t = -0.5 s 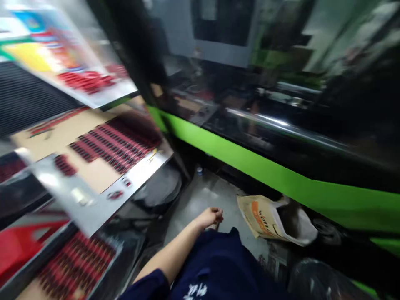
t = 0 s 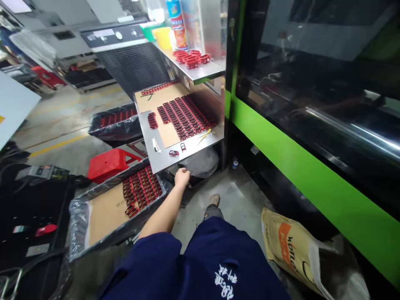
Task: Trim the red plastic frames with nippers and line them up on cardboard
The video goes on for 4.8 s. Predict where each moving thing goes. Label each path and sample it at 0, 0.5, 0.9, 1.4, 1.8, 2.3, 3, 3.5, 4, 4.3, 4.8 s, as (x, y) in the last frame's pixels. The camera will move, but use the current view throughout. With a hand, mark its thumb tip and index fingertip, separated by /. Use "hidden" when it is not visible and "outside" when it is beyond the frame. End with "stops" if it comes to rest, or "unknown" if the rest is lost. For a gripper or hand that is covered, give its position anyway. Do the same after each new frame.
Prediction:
red and black plastic frame: (174, 153) (173, 154) (173, 156) (171, 136) (163, 130) (159, 130) (161, 133) (165, 132) (160, 129) stops
small metal nippers with yellow tab: hidden hidden hidden (214, 133) (171, 123) (163, 120) (160, 125) (165, 122) (170, 126) (168, 127) (167, 127)
left hand: (194, 168)/(191, 169) (177, 154)/(170, 152) (176, 157)/(169, 153) (172, 138)/(168, 132) (165, 136)/(160, 123) (162, 137)/(154, 121) (161, 121)/(167, 136) (160, 128)/(169, 132) (162, 137)/(160, 121) stops

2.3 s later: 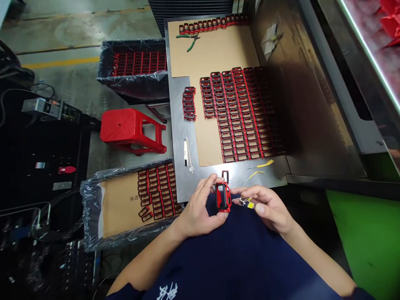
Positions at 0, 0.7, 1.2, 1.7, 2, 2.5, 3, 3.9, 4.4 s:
red and black plastic frame: (223, 197) (223, 201) (227, 194) (227, 202) (232, 204) (231, 204) (230, 204) (229, 204) (213, 194)
small metal nippers with yellow tab: (246, 203) (233, 201) (241, 190) (248, 201) (246, 209) (245, 210) (244, 209) (241, 213) (249, 197)
left hand: (223, 210)/(218, 172) (232, 179)/(228, 197) (226, 195)/(227, 176) (223, 211)/(231, 183) (227, 214)/(238, 186) (228, 214)/(235, 186) (228, 213)/(236, 186) (231, 216)/(233, 187) (220, 211)/(211, 179)
right hand: (256, 208)/(243, 198) (241, 209)/(231, 197) (247, 192)/(236, 186) (250, 208)/(249, 203) (242, 220)/(241, 218) (242, 220)/(240, 218) (242, 221)/(238, 218) (243, 219)/(247, 225) (255, 201)/(255, 202)

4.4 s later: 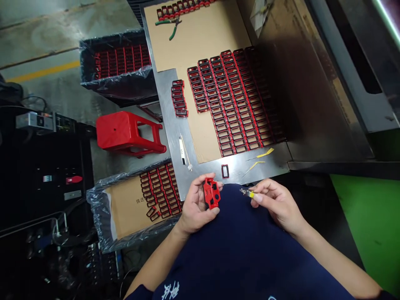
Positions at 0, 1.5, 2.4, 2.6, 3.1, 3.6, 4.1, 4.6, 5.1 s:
red and black plastic frame: (211, 193) (180, 110) stops
red and black plastic frame: (225, 171) (225, 171) (228, 202) (231, 211) (230, 211) (230, 211) (230, 209) (230, 207) (222, 199)
small metal nippers with yellow tab: (248, 193) (267, 203) (244, 205) (248, 211) (247, 214) (247, 213) (245, 212) (242, 214) (240, 200)
left hand: (219, 210)/(208, 178) (222, 171)/(223, 157) (237, 219)/(225, 181) (239, 226)/(233, 191) (241, 228)/(232, 189) (241, 228)/(233, 188) (240, 232)/(233, 187) (239, 230)/(230, 186) (228, 218)/(219, 182)
right hand: (254, 197)/(255, 197) (270, 207)/(266, 210) (249, 213)/(246, 211) (251, 221)/(247, 221) (245, 224)/(245, 223) (244, 224)/(243, 222) (244, 224)/(239, 221) (244, 223)/(240, 222) (245, 205)/(249, 207)

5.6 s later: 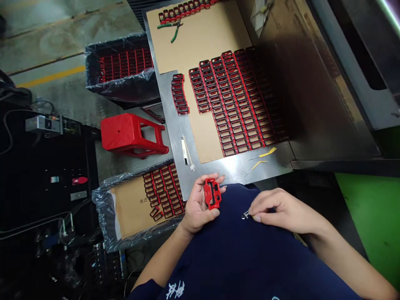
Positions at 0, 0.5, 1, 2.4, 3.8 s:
red and black plastic frame: (212, 193) (189, 127) (183, 108) stops
red and black plastic frame: hidden hidden hidden (233, 184) (240, 197)
small metal nippers with yellow tab: (248, 215) (251, 201) (249, 202) (248, 181) (254, 204)
right hand: (255, 212)/(250, 213) (254, 204)/(249, 203) (253, 205)/(247, 203) (256, 178)/(255, 184) (252, 213)/(254, 212)

